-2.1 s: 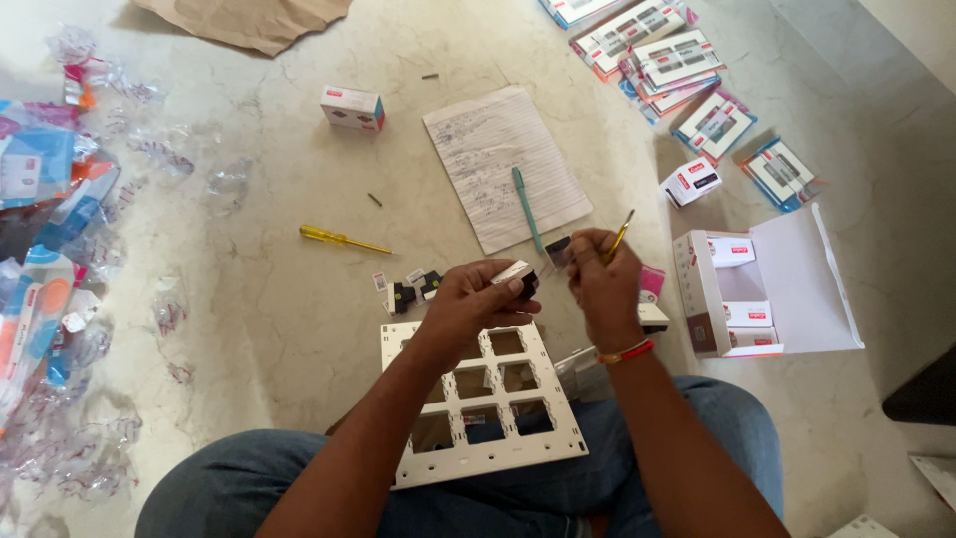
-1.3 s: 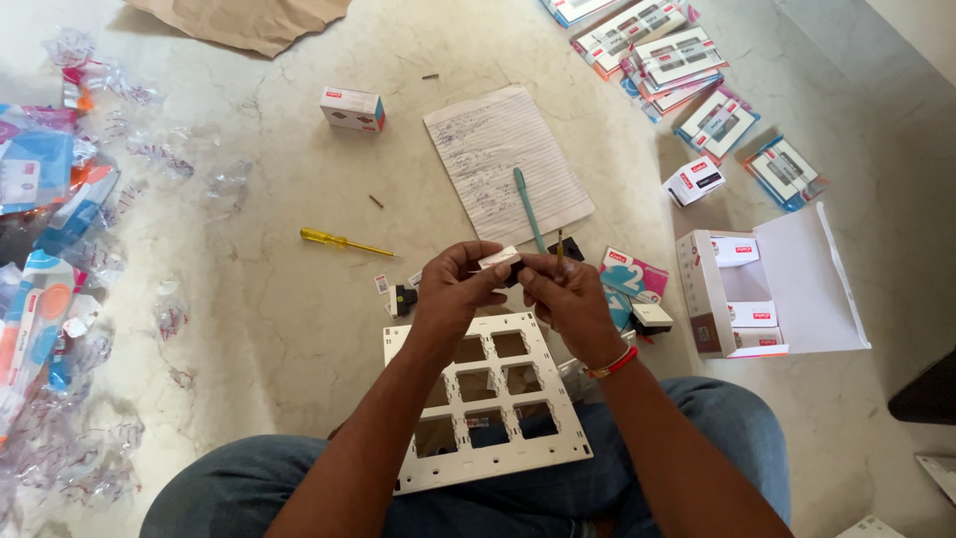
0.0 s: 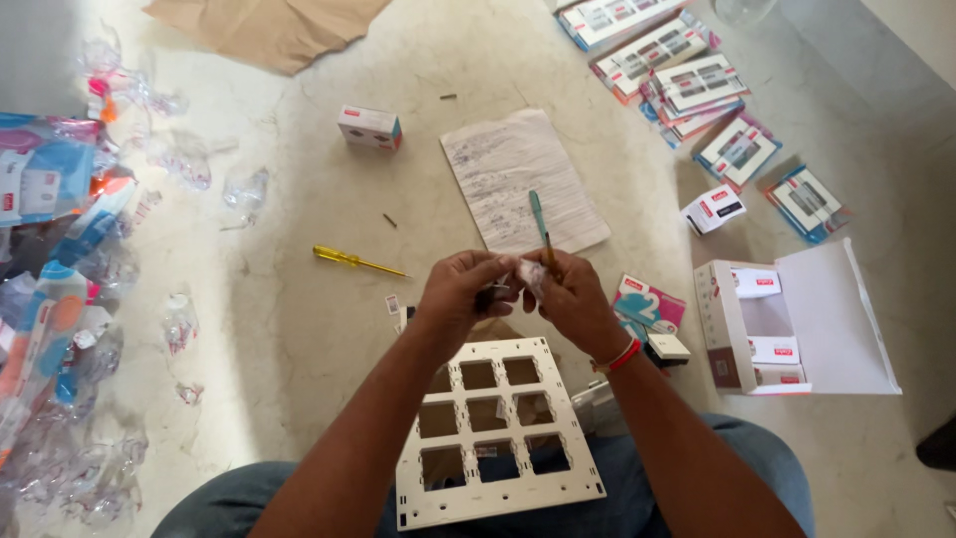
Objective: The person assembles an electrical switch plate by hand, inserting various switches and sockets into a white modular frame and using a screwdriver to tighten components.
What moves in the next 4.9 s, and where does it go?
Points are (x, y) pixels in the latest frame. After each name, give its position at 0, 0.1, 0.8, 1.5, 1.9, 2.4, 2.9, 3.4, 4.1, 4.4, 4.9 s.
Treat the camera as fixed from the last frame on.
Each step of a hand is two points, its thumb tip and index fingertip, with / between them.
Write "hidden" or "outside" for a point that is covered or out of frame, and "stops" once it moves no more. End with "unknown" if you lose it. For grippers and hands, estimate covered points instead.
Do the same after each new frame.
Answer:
black and white switch module: (490, 291) (480, 301) (477, 306) hidden hidden hidden (301, 250) (490, 303) (512, 302) stops
black and white switch module: (444, 314) (444, 314) (444, 314) (444, 314) (444, 314) (444, 314) (444, 314) (448, 312) (453, 310) (461, 293) (466, 289)
yellow tester screwdriver: (550, 259) (550, 256) (554, 256) (547, 263) (567, 278) (565, 277) (550, 278) (520, 280) (533, 276) (528, 285) (523, 296)
clear plastic wrapper: (530, 276) (515, 274) (528, 276) (518, 289) (521, 275) (484, 257) hidden hidden hidden hidden hidden
left hand: (506, 258)/(510, 267) (502, 263)/(508, 265) (502, 274)/(507, 262) (518, 297)/(517, 286) (524, 281)/(527, 283) (481, 255)/(486, 256) (280, 209)/(281, 216) (483, 275)/(491, 296) (450, 323)/(439, 306) (465, 309)/(449, 290) (461, 274)/(400, 209)
right hand: (526, 268)/(514, 274) (524, 264)/(514, 270) (527, 270)/(519, 273) (524, 276)/(513, 272) (551, 247)/(524, 242) (552, 245)/(527, 241) (531, 287)/(527, 286) (494, 309)/(497, 293) (519, 302)/(528, 287) (519, 306)/(529, 296) (516, 309)/(518, 287)

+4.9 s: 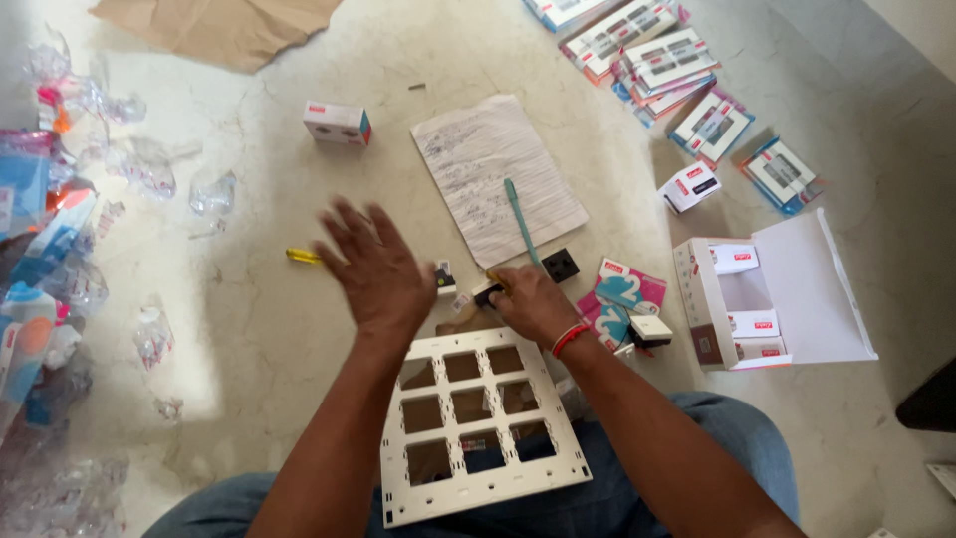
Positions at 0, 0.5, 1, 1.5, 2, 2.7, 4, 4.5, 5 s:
white modular switch frame: (475, 421) (475, 421) (473, 416) (465, 358) (369, 245) (379, 255) (394, 257) (398, 232) (426, 190)
white socket module with black back: (560, 266) (560, 266) (560, 266) (560, 266) (559, 259) (546, 227) (474, 276) (482, 275) (510, 252)
yellow tester screwdriver: (497, 284) (492, 270) (521, 291) (559, 254) (526, 339) stops
left hand: (434, 264)/(365, 202) (359, 222)/(247, 175) (470, 388)/(463, 333) (435, 336)/(418, 277) (357, 247)/(311, 157) (358, 247)/(312, 160) (377, 243)/(351, 163) (386, 226)/(373, 144) (491, 249)/(437, 212)
right hand: (494, 297)/(495, 274) (492, 286)/(494, 271) (512, 302)/(533, 304) (553, 271)/(565, 279) (586, 256)/(579, 227) (550, 253)/(548, 205) (489, 300)/(478, 248) (482, 273)/(473, 247) (508, 250)/(505, 217)

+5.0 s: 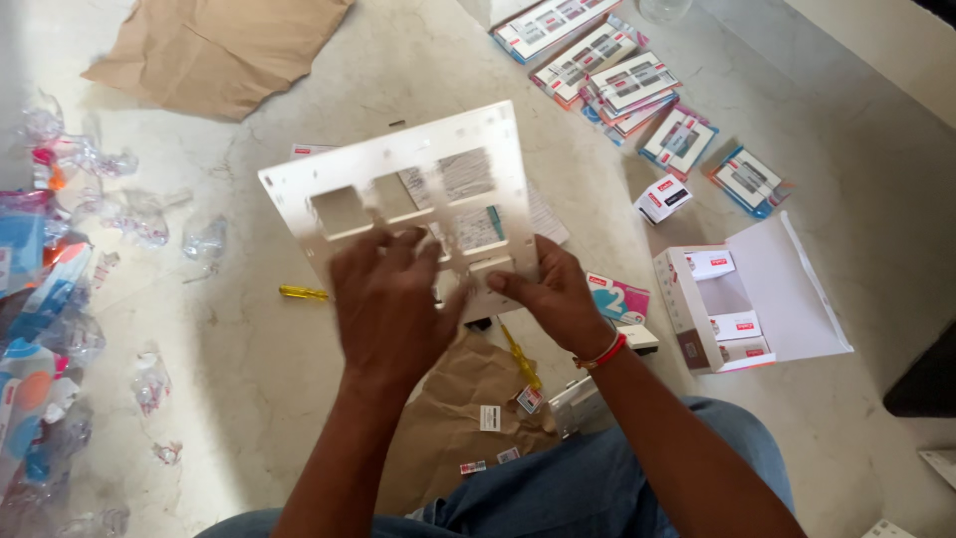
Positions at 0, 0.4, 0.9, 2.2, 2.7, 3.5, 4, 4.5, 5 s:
white modular switch frame: (415, 227) (435, 229) (434, 232) (416, 220) (439, 257) (436, 291) (434, 246) (435, 229) (431, 237)
white socket module with black back: (494, 279) (510, 276) (515, 273) (508, 264) (540, 226) (526, 285) (513, 290) (497, 284) (494, 290)
left hand: (476, 277)/(424, 245) (394, 264)/(402, 257) (397, 258)/(406, 254) (267, 225)/(361, 248) (372, 266)/(382, 257) (376, 287)/(384, 281) (352, 235)/(330, 219) (493, 299)/(481, 276) (481, 295)/(472, 286)
right hand: (494, 278)/(490, 248) (509, 275)/(503, 253) (513, 267)/(516, 229) (490, 280)/(528, 250) (534, 256)/(561, 212) (518, 299)/(515, 248) (512, 288)/(509, 251) (497, 279)/(499, 250) (495, 281)/(495, 250)

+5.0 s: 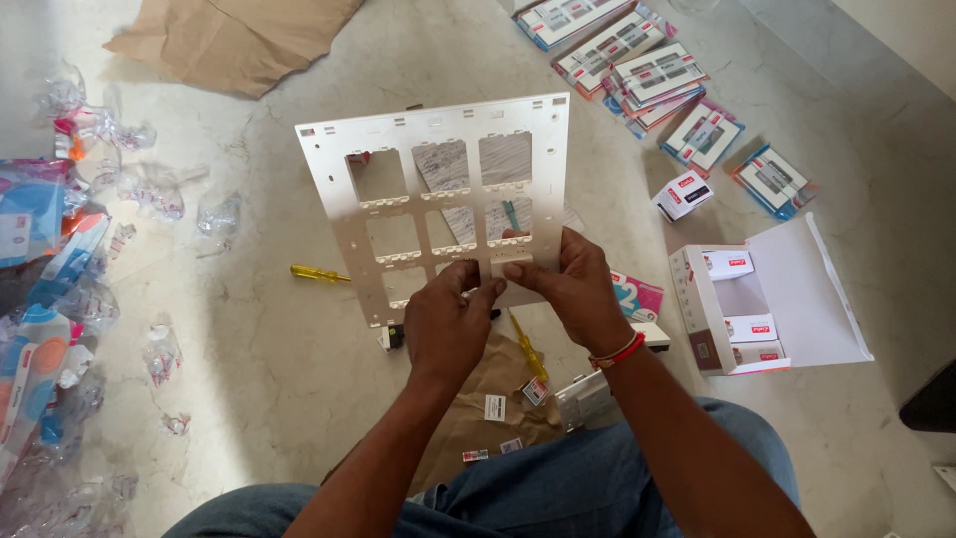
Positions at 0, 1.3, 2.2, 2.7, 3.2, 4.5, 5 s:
white modular switch frame: (448, 221) (478, 186) (357, 155) (350, 150) (374, 156) (407, 161) (411, 166)
white socket module with black back: (511, 276) (532, 257) (451, 197) (452, 181) (469, 191) (491, 210) (496, 211)
left hand: (497, 282)/(487, 272) (352, 203)/(348, 203) (302, 196)/(318, 211) (295, 194)/(315, 208) (308, 190)/(332, 216) (333, 192)/(355, 228) (340, 198)/(363, 228)
right hand: (512, 268)/(512, 236) (537, 268)/(538, 220) (532, 260)/(533, 248) (523, 269)/(528, 256) (507, 284)/(516, 268) (492, 304)/(498, 276) (488, 316)/(475, 292)

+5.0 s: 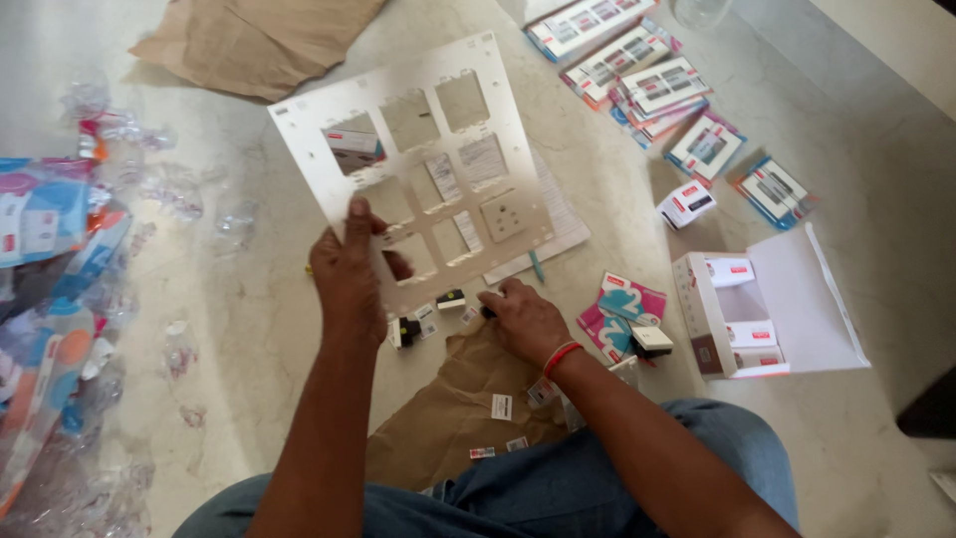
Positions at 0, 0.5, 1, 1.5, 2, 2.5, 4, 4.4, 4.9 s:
white modular switch frame: (426, 173) (432, 182) (422, 191) (438, 204) (470, 227) (534, 261) (548, 312) (547, 312) (502, 251)
black and white switch module: (490, 306) (513, 284) (523, 290) (574, 245) (573, 213) (528, 229) (530, 279) (527, 275) (411, 227)
white socket module with black back: (505, 218) (506, 226) (495, 227) (509, 242) (524, 269) hidden hidden hidden (549, 305)
left hand: (358, 203)/(378, 232) (343, 198)/(381, 241) (378, 203)/(389, 229) (392, 210)/(396, 220) (430, 225)/(433, 255) (465, 249)/(485, 296) (537, 298)/(508, 308) (531, 292)/(512, 310) (454, 231)/(459, 248)
right hand: (494, 321)/(482, 297) (511, 296)/(519, 272) (515, 297)/(509, 282) (554, 252)/(573, 230) (573, 235)/(583, 194) (534, 246)/(550, 219) (535, 276)/(551, 265) (534, 273)/(537, 249) (615, 214)/(639, 189)

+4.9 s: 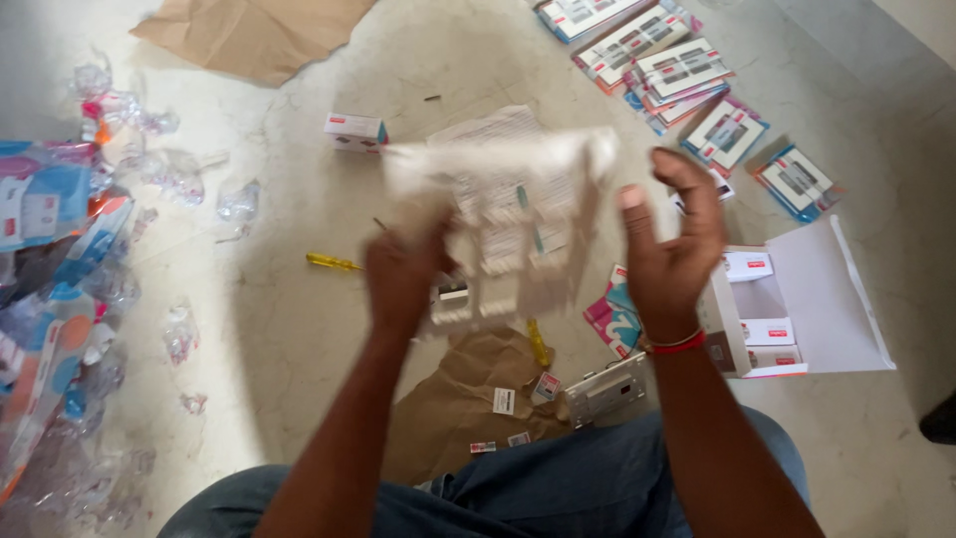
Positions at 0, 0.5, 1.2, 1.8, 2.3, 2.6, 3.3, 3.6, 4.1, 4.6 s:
white modular switch frame: (500, 236) (352, 158) (382, 175) (384, 183) (476, 232) (501, 246) (513, 266) (512, 267) (506, 269) (389, 194)
black and white switch module: (406, 213) (249, 148) (279, 174) (313, 165) (426, 207) (458, 215) (451, 229) (457, 231) (446, 225) (304, 182)
black and white switch module: (453, 291) (453, 291) (489, 280) (560, 209) (463, 214) (463, 212) (457, 229) (466, 233) (456, 228) (318, 175)
white socket module with black back: (550, 291) (467, 175) (481, 208) (475, 204) (505, 238) (524, 260) (570, 312) (554, 315) (552, 320) (475, 234)
left hand: (450, 215)/(455, 233) (240, 170)/(271, 153) (251, 175)/(320, 179) (289, 176)/(332, 186) (412, 209)/(442, 235) (450, 238)/(470, 244) (484, 245)/(482, 244) (492, 250)/(488, 241) (474, 239)/(471, 231) (345, 185)/(349, 180)
right hand: (618, 195)/(645, 169) (470, 311)/(466, 276) (495, 268)/(491, 273) (583, 215)/(569, 192) (479, 230)/(493, 194) (470, 223)/(485, 187) (468, 222)/(481, 153) (475, 222)/(498, 184) (470, 221)/(481, 168) (515, 257)/(528, 218)

